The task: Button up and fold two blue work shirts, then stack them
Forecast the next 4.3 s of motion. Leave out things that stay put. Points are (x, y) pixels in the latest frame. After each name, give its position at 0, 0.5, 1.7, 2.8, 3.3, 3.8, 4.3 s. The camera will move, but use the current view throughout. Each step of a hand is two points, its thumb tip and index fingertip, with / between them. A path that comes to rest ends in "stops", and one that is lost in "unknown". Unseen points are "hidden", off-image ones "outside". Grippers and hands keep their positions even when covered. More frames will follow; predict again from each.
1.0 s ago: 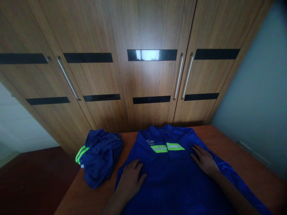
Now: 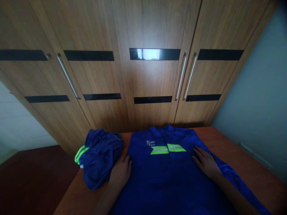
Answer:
royal blue work shirt with wide reflective stripes: (167, 174) (167, 174) (167, 174) (165, 171) (165, 171) (165, 165) (172, 179)
left hand: (131, 161)/(130, 156) (123, 165)/(125, 163) (138, 163)/(139, 154) (135, 141)/(135, 135) (136, 135)/(135, 133) (134, 126)/(135, 125) (125, 173)/(129, 172)
right hand: (194, 157)/(194, 150) (158, 142)/(157, 140) (157, 139)/(154, 136) unknown

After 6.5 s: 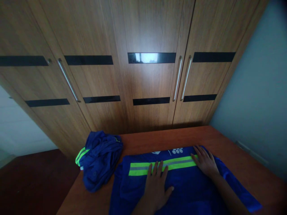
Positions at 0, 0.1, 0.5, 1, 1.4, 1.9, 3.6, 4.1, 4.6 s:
royal blue work shirt with wide reflective stripes: (174, 182) (174, 182) (174, 182) (174, 182) (174, 182) (175, 182) (168, 177) (161, 180) (159, 181)
left hand: (175, 188)/(169, 166) (163, 176)/(157, 161) (143, 171)/(140, 157) outside/(180, 186) outside/(179, 189) outside/(177, 189) unknown
right hand: (195, 157)/(192, 148) (194, 157)/(192, 149) (193, 156)/(194, 148) (178, 190)/(173, 172) (200, 173)/(201, 162) (213, 158)/(212, 161) (187, 137)/(181, 138) (176, 140)/(172, 141) (163, 146)/(161, 143)

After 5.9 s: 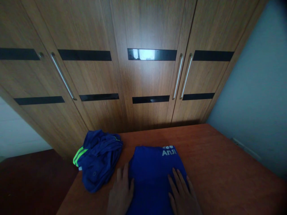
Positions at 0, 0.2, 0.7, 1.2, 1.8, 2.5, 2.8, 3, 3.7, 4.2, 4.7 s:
royal blue work shirt with wide reflective stripes: (156, 179) (156, 179) (156, 179) (161, 175) (166, 174) (176, 160) (183, 157) (187, 150) (191, 148) stops
navy blue work shirt with narrow chest stripes: (99, 158) (99, 158) (99, 158) (99, 158) (99, 158) (99, 158) (99, 158) (99, 158) (99, 158) (99, 157) (111, 160)
left hand: (132, 177)/(131, 164) (145, 180)/(148, 164) (149, 180)/(148, 162) (148, 180)/(148, 163) (145, 177)/(145, 162) (160, 179)/(158, 163) (173, 180)/(169, 161) (180, 169)/(175, 154) (151, 159)/(151, 148) (108, 157)/(102, 151) (125, 166)/(120, 158)
right hand: (170, 193)/(167, 176) (169, 193)/(167, 178) (165, 172)/(167, 157) (169, 164)/(168, 151) (156, 187)/(159, 169) (176, 165)/(178, 155) (190, 164)/(192, 154) (194, 157)/(196, 149) (197, 158)/(196, 151) (183, 168)/(178, 162) (182, 168)/(178, 161)

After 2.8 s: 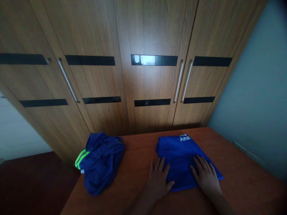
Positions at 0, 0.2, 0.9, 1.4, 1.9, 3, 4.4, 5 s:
royal blue work shirt with wide reflective stripes: (185, 160) (189, 153) (193, 152) stops
navy blue work shirt with narrow chest stripes: (100, 161) (100, 161) (100, 161) (101, 160) (114, 163) (155, 173) (141, 178) (143, 178)
left hand: (175, 183)/(171, 164) (182, 173)/(177, 157) (153, 161)/(153, 150) (110, 160)/(104, 153) (127, 169)/(122, 161) (130, 180)/(130, 165) (100, 171)/(100, 168) (117, 178)/(116, 172)
right hand: (192, 168)/(194, 158) (196, 161)/(197, 152) (199, 161)/(198, 155) (185, 171)/(180, 165) (184, 171)/(180, 165) (175, 155)/(173, 152) (190, 161)/(188, 157) (167, 168)/(171, 151)

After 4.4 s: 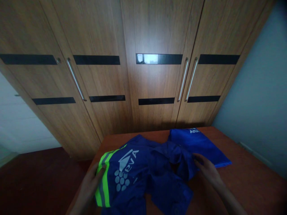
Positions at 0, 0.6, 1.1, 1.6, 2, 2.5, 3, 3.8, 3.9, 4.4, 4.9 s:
navy blue work shirt with narrow chest stripes: (146, 173) (148, 174) (148, 172) (149, 172) (152, 170) (159, 168) (159, 170) (169, 173) stops
left hand: (107, 165)/(107, 162) (123, 172)/(121, 167) (142, 173)/(142, 163) (133, 152)/(129, 145) (122, 151)/(124, 149) (160, 167)/(161, 157) (164, 176)/(160, 155) (138, 165)/(139, 154) (138, 165)/(139, 154) (137, 151)/(140, 151) (130, 153)/(132, 151)
right hand: (194, 159)/(192, 155) (171, 164)/(175, 149) (152, 172)/(150, 160) (164, 159)/(163, 153) (178, 157)/(177, 157) (164, 172)/(166, 151) (159, 184)/(161, 162) (189, 141)/(188, 135) (189, 145)/(188, 138) (171, 180)/(161, 170) (175, 162)/(169, 159)

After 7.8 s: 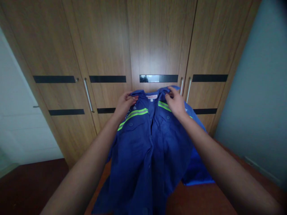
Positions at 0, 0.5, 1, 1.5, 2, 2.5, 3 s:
navy blue work shirt with narrow chest stripes: (150, 146) (147, 173) (148, 176) (149, 169) (152, 183) stops
left hand: (135, 99)/(135, 94) (136, 159)/(135, 151) outside/(123, 190) (103, 172)/(105, 167) (104, 205)/(107, 193) (125, 173)/(125, 164) (116, 175)/(121, 164)
right hand: (164, 100)/(165, 93) (160, 149)/(157, 139) (177, 190)/(177, 187) (191, 164)/(190, 161) (206, 201)/(204, 199) (172, 191)/(166, 182) (164, 190)/(159, 183)

